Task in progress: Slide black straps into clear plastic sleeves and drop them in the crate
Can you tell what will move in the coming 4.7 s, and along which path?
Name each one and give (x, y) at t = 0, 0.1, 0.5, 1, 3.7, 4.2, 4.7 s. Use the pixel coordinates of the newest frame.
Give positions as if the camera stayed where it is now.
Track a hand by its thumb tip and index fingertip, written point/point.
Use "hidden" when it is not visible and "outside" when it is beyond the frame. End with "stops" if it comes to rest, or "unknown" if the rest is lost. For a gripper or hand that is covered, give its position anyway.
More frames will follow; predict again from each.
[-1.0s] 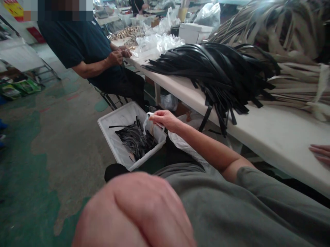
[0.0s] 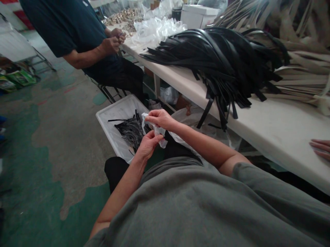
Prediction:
bunch of black straps: hidden hidden hidden hidden (214, 42) (227, 40) (208, 32)
left hand: (163, 136)/(160, 135) (162, 136)/(159, 135) (151, 130)/(155, 132) (163, 139)/(158, 140) unknown
right hand: (145, 118)/(149, 122) (145, 119)/(149, 122) (147, 117)/(150, 120) (148, 115)/(151, 118) (215, 56)/(219, 53) (231, 44)/(236, 41) (215, 36)/(218, 45)

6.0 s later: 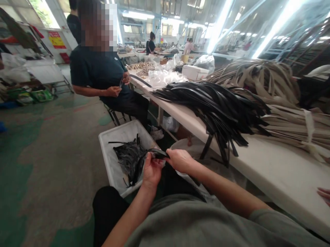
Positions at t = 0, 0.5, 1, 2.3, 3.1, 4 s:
clear plastic sleeve: (154, 155) (129, 149) (147, 151) (146, 157) (158, 171) (140, 156)
bunch of black straps: (159, 154) (152, 167) (162, 172) (162, 168) (163, 158) (157, 160)
left hand: (149, 153)/(153, 152) (129, 146)/(131, 146) (150, 151)/(150, 151) (154, 159)/(152, 158) (174, 178)/(174, 178) (141, 155)/(141, 155)
right hand: (164, 159)/(168, 158) (174, 191)/(177, 189) (176, 195)/(174, 186) (166, 170)/(166, 180) (154, 163)/(156, 166) (159, 168)/(163, 173)

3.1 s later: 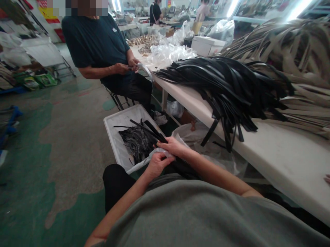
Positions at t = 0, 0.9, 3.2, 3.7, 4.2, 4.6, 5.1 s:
clear plastic sleeve: (159, 152) (142, 139) hidden hidden hidden (144, 145) (148, 153)
bunch of black straps: (164, 141) (159, 142) hidden hidden (171, 136) (154, 153) (150, 164)
black strap: hidden (152, 145) hidden hidden (155, 151) hidden hidden
left hand: (174, 160)/(174, 159) (142, 137)/(142, 137) unknown
right hand: (155, 145)/(157, 148) (160, 150)/(164, 155) (157, 154)/(151, 147) unknown

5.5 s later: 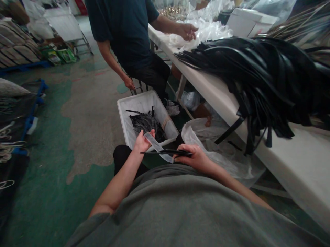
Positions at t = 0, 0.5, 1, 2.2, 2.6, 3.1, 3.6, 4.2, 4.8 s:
clear plastic sleeve: (159, 148) (158, 163) (168, 161) (140, 115) hidden hidden hidden hidden hidden
bunch of black straps: (173, 152) (182, 116) (177, 109) (183, 124) (204, 140) (200, 142) (167, 153) (176, 111) (171, 101)
black strap: hidden (158, 163) (168, 161) (133, 108) hidden hidden hidden hidden hidden
clear plastic sleeve: hidden hidden hidden hidden hidden (171, 143) (174, 140) (167, 132) (165, 118)
left hand: (142, 130)/(150, 129) (157, 135)/(159, 133) (166, 140)/(171, 138) (130, 107)/(124, 102) (154, 143)/(153, 141) (165, 142)/(165, 146) (174, 131)/(174, 134) (153, 137)/(156, 138) (132, 206)/(144, 184)
right hand: (174, 158)/(176, 157) (178, 129)/(173, 124) (176, 121)/(172, 121) (180, 129)/(178, 124) (203, 144)/(205, 144) (198, 145)/(198, 146) (175, 156)/(176, 157) (167, 118)/(167, 119) (162, 110)/(164, 112)

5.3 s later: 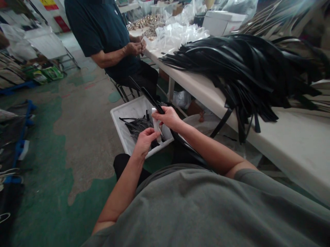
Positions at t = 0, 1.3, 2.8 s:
bunch of black straps: (157, 106) (162, 113) hidden
clear plastic sleeve: (156, 126) (161, 135) (131, 142)
left hand: (162, 132)/(158, 134) (166, 146)/(165, 143) (136, 135)/(136, 138)
right hand: (152, 115)/(154, 116) (160, 121)/(160, 121) unknown

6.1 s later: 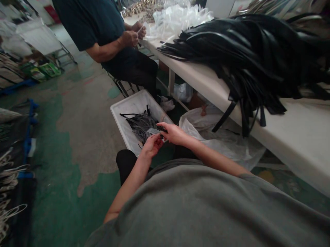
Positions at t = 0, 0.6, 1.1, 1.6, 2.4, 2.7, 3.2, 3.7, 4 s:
bunch of black straps: (163, 130) (166, 122) (162, 135) (179, 150) (151, 131) (159, 128) (198, 126) (172, 138) (197, 126)
clear plastic sleeve: (154, 132) (149, 132) (156, 131) (147, 137) hidden hidden (156, 165) hidden hidden
black strap: hidden hidden hidden (144, 133) hidden hidden (160, 165) hidden hidden
left hand: (157, 133)/(154, 136) (153, 134)/(151, 134) (153, 129)/(157, 127) (130, 109)/(132, 106) (159, 137)/(161, 129) (164, 128)/(167, 121) (155, 149)/(155, 151) unknown
right hand: (164, 134)/(158, 126) (164, 129)/(158, 127) (163, 136)/(159, 136) (176, 155)/(174, 157) (153, 135)/(149, 135) (159, 134)/(159, 138) (190, 130)/(187, 130) (175, 139)/(171, 134) (197, 131)/(199, 131)

